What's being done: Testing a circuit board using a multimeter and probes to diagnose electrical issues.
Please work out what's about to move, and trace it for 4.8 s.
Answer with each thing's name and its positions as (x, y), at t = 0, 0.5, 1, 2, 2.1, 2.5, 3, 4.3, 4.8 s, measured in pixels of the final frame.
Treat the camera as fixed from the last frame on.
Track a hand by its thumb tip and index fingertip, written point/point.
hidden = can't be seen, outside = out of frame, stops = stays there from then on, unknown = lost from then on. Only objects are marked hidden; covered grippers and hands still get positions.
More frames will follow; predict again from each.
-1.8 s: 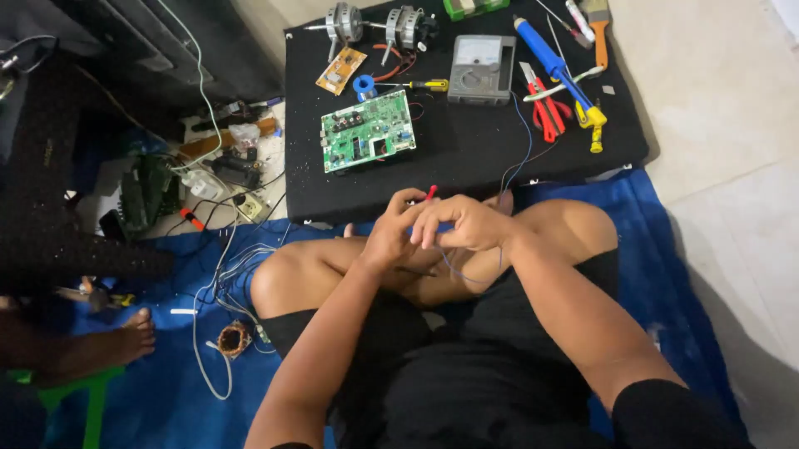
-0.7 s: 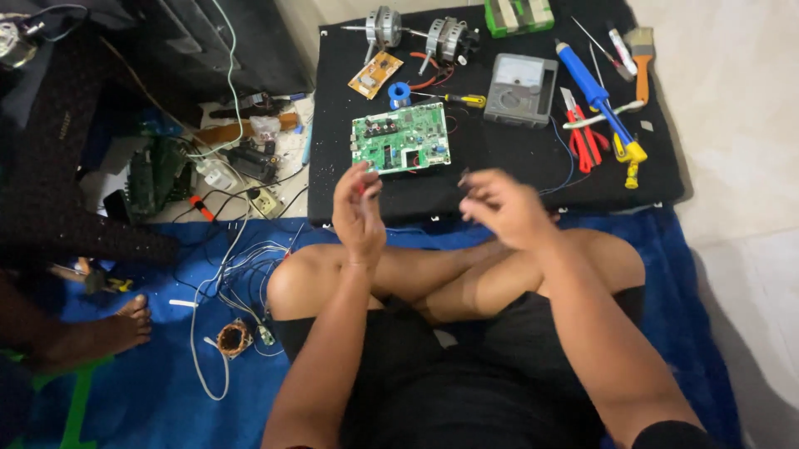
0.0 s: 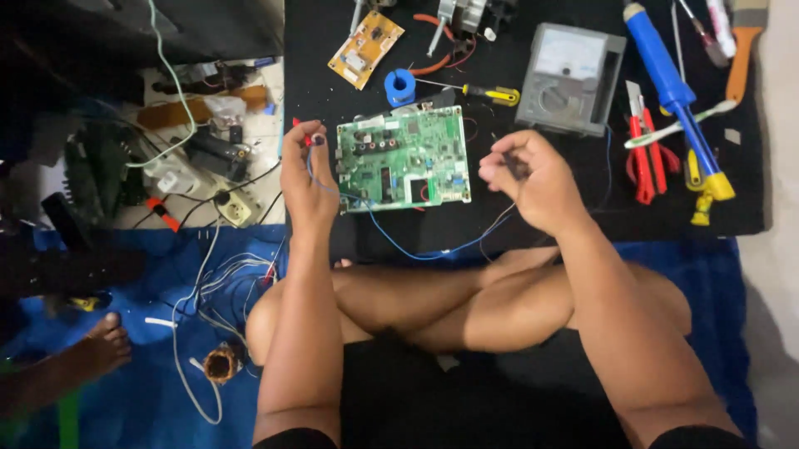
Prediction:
red multimeter probe: (301, 131) (313, 137) (316, 146) (323, 151) (314, 153) (322, 160) (350, 182) (371, 196) (372, 196)
black multimeter probe: (513, 163) (499, 173) (502, 173) (506, 177) (504, 174) (514, 166) (480, 193) (471, 199) (471, 200)
green circuit board: (403, 158) (405, 167) (407, 167) (410, 177) (407, 179) (406, 186) stops
left hand: (317, 139)/(317, 126) (321, 155)/(318, 138) (343, 160)/(330, 144) (351, 165)/(339, 149) (340, 162)/(330, 148) (332, 168)/(334, 156) (369, 180)/(369, 169) (383, 201)/(385, 191) (383, 202)/(385, 191)
right hand: (485, 170)/(496, 148) (472, 179)/(483, 155) (482, 185)/(487, 157) (483, 183)/(486, 162) (483, 181)/(490, 160) (502, 164)/(499, 151) (468, 192)/(468, 183) (454, 202)/(455, 186) (468, 203)/(455, 187)

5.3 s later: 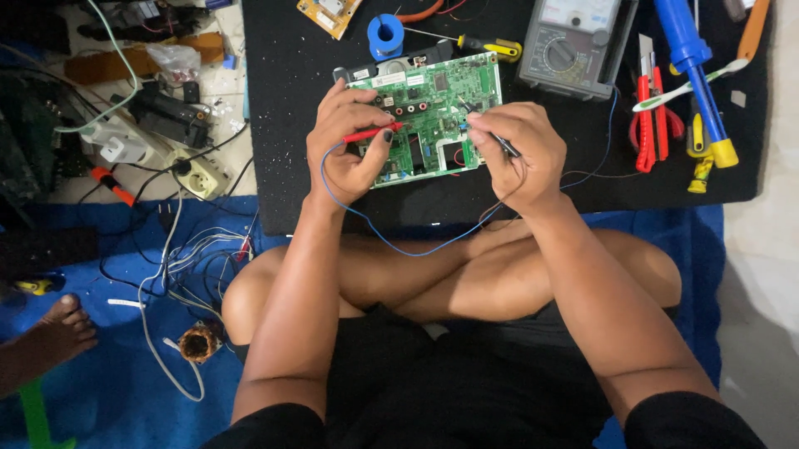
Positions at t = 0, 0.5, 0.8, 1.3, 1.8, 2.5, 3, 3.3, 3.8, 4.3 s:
black multimeter probe: (494, 133) (467, 119) (468, 121) (494, 154) (482, 149) (468, 157) (462, 160) (461, 159) (466, 167) (467, 167)
right hand: (472, 132)/(473, 120) (462, 137)/(458, 126) (460, 138)/(458, 129) (463, 139)/(462, 128) (468, 150)/(465, 132) (453, 155)/(446, 141) (442, 155)/(435, 143) stops

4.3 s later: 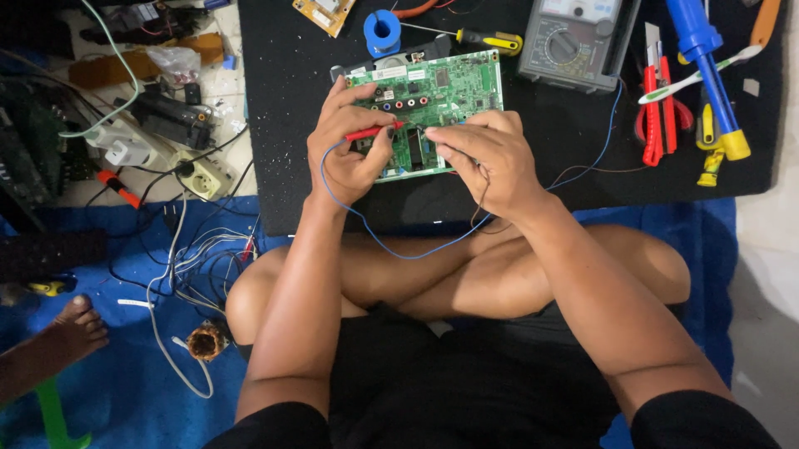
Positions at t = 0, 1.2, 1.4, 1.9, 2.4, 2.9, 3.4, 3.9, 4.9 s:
red multimeter probe: (373, 131) (546, 118) (553, 110) (557, 103) (549, 104) (546, 101) stops
black multimeter probe: (469, 160) (548, 77) (553, 72) (554, 68) (551, 69) (545, 69) stops
left hand: (386, 135)/(390, 125) (413, 127)/(402, 125) (417, 124)/(403, 117) (409, 121)/(401, 120) (412, 125)/(405, 119) (417, 125)/(408, 120) (414, 122)/(411, 113) stops
right hand: (439, 150)/(430, 133) (530, 113)/(545, 97) (533, 107)/(549, 91) (539, 105)/(552, 86) (531, 107)/(549, 87) (528, 104)/(545, 86) stops

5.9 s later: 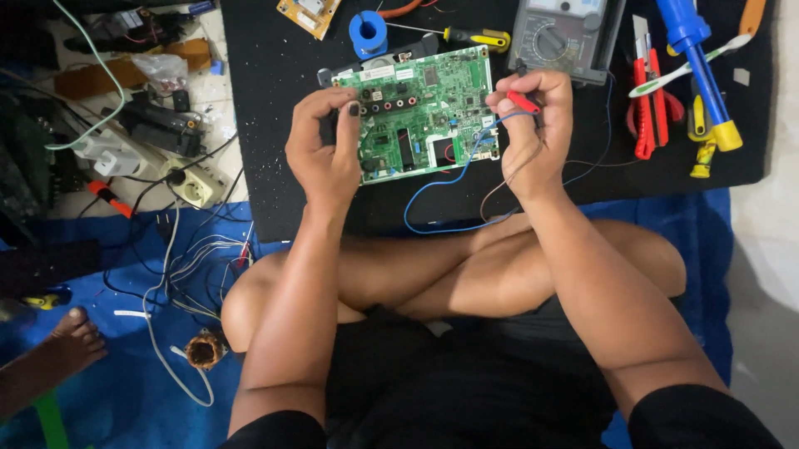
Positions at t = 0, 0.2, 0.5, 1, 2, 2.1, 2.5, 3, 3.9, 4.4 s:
red multimeter probe: (521, 101) (517, 102) (514, 102) (514, 102) (500, 86) (499, 93) stops
black multimeter probe: (523, 72) (522, 73) (522, 80) (534, 100) (521, 97) stops
red utility knife: (643, 90) (643, 90) (643, 90) (643, 90) (643, 90) (643, 90) (641, 52) (628, 61) (603, 76) (440, 118)
left hand: (352, 109)/(347, 99) (362, 116)/(353, 106) (367, 118)/(350, 106) (342, 119)/(337, 105) (270, 141)/(259, 135) (270, 141)/(260, 135) (278, 137)/(270, 131) (290, 137)/(282, 132) (310, 127)/(302, 120) (356, 109)/(344, 101)
right hand: (506, 106)/(520, 87) (504, 107)/(516, 87) (500, 106)/(514, 87) (509, 104)/(522, 93) (541, 111)/(543, 93) (537, 109)/(535, 101) (619, 88)/(650, 70) (614, 89)/(654, 60) (601, 69)/(586, 40) (435, 127)/(428, 97)

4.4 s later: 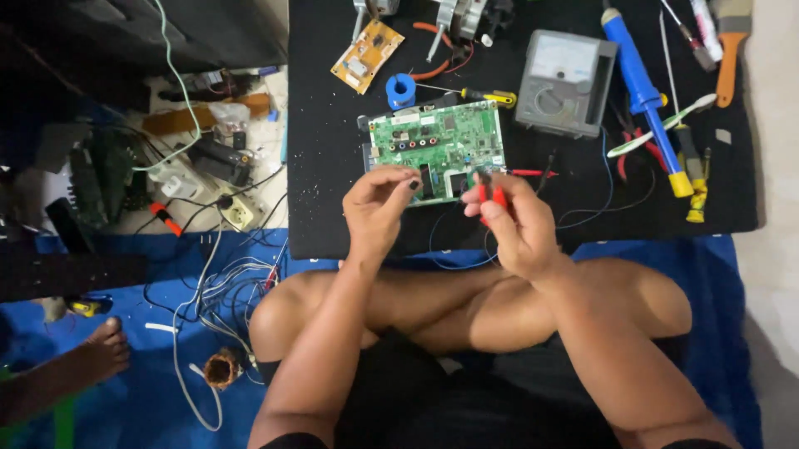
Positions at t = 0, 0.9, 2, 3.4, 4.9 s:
red utility knife: (489, 197) (456, 186) (466, 178) hidden (491, 192)
left hand: (417, 183)/(407, 177) (436, 190)/(404, 181) (440, 190)/(409, 185) (428, 192)/(395, 184) (460, 203)/(443, 209)
right hand: (485, 204)/(479, 179) (463, 197)/(450, 181) (472, 188)/(463, 173) (456, 201)/(447, 188) (467, 204)/(485, 164)

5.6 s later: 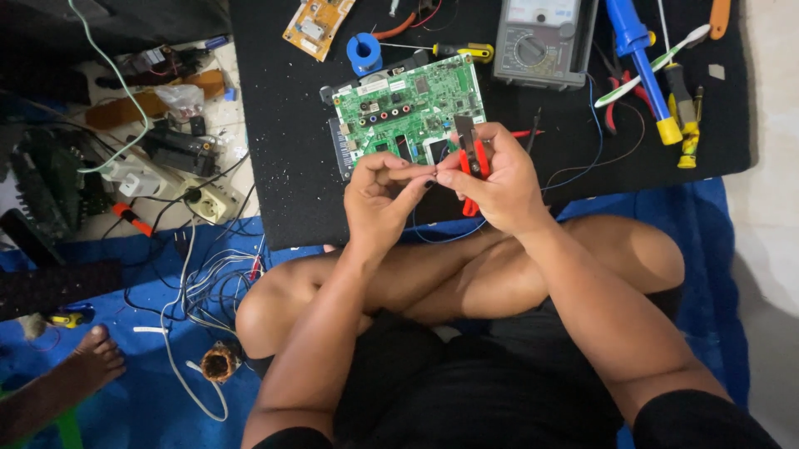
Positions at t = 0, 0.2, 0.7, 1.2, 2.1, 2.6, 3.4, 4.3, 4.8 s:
red utility knife: (472, 162) (471, 164) (466, 160) (435, 176) (435, 174) (459, 170) (431, 172) (430, 173) (454, 166)
left hand: (429, 181)/(400, 165) (430, 184)/(400, 164) (411, 175)/(380, 151) (405, 171)/(368, 150) (408, 174)/(373, 155) (406, 172)/(372, 155) (409, 176)/(376, 168) stops
right hand: (441, 178)/(459, 139) (440, 180)/(456, 146) (442, 172)/(449, 141) (427, 182)/(417, 157) (431, 177)/(421, 156) (443, 168)/(437, 145) (434, 180)/(422, 159) (431, 179)/(424, 164) (443, 166)/(435, 147)

